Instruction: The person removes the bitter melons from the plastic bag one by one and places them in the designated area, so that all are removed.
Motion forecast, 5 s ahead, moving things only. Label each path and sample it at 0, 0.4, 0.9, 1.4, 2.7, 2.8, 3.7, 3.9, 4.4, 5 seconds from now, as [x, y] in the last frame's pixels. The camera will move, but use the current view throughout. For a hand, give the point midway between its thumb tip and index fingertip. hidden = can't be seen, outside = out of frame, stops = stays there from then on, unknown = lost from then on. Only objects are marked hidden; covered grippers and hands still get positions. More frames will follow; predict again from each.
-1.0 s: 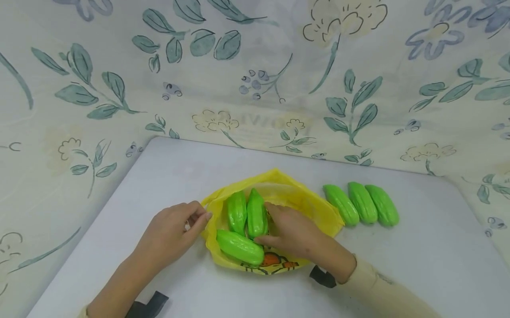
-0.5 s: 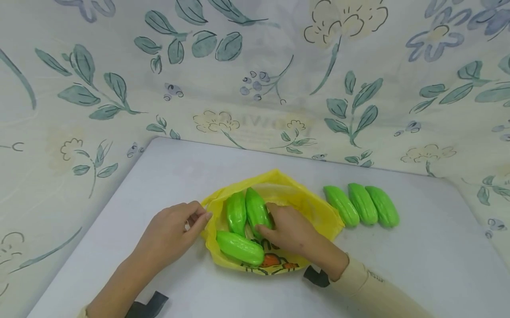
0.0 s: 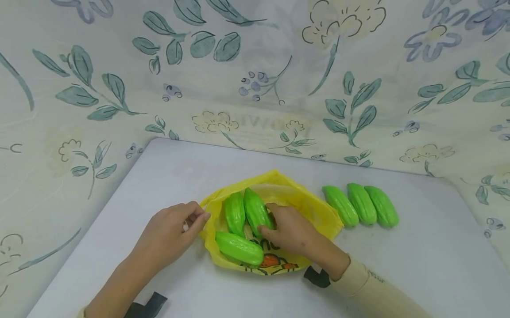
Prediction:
green bitter melon: [257, 214] [259, 213] [274, 211] [314, 208] [412, 202] [413, 202] [404, 204] stops
right hand: [249, 220] [252, 217] [265, 216] [305, 215] [402, 208] [403, 207] [395, 209] [394, 210] [394, 211] [397, 207]

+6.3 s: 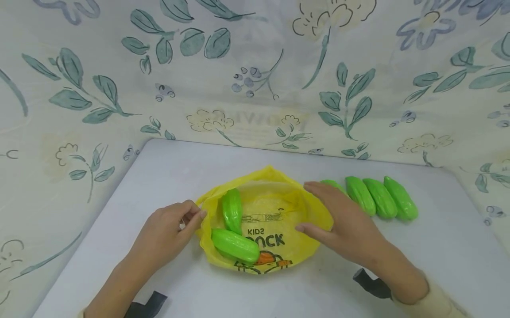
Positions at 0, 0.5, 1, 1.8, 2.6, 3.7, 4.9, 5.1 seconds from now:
green bitter melon: [236, 246] [236, 246] [236, 245] [235, 245] [235, 240] [306, 228] [369, 241] [370, 244]
right hand: [287, 204] [234, 234] [229, 252] [228, 251] [231, 248] [300, 235] [360, 247] [361, 251]

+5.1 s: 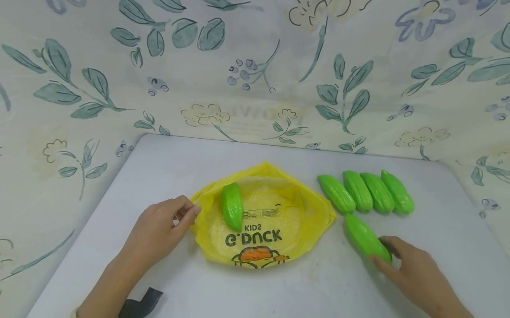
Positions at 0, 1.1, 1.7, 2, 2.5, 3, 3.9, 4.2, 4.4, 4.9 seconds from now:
green bitter melon: [367, 239] [365, 239] [357, 224] stops
right hand: [357, 246] [353, 240] [330, 220] [301, 217] [254, 209] [225, 207] [216, 202] [217, 202] [218, 202] [224, 199]

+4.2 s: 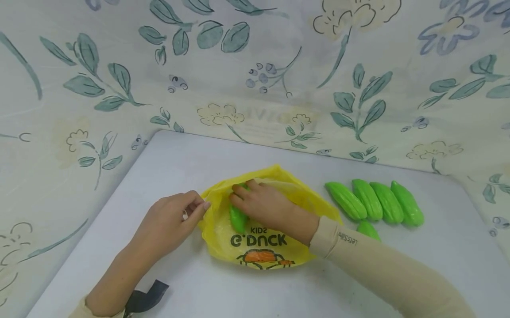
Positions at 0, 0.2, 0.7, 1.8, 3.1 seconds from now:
green bitter melon: [238, 211] [238, 211] [242, 211] [295, 204] [397, 237]
right hand: [228, 201] [228, 201] [234, 198] [289, 205] [381, 230]

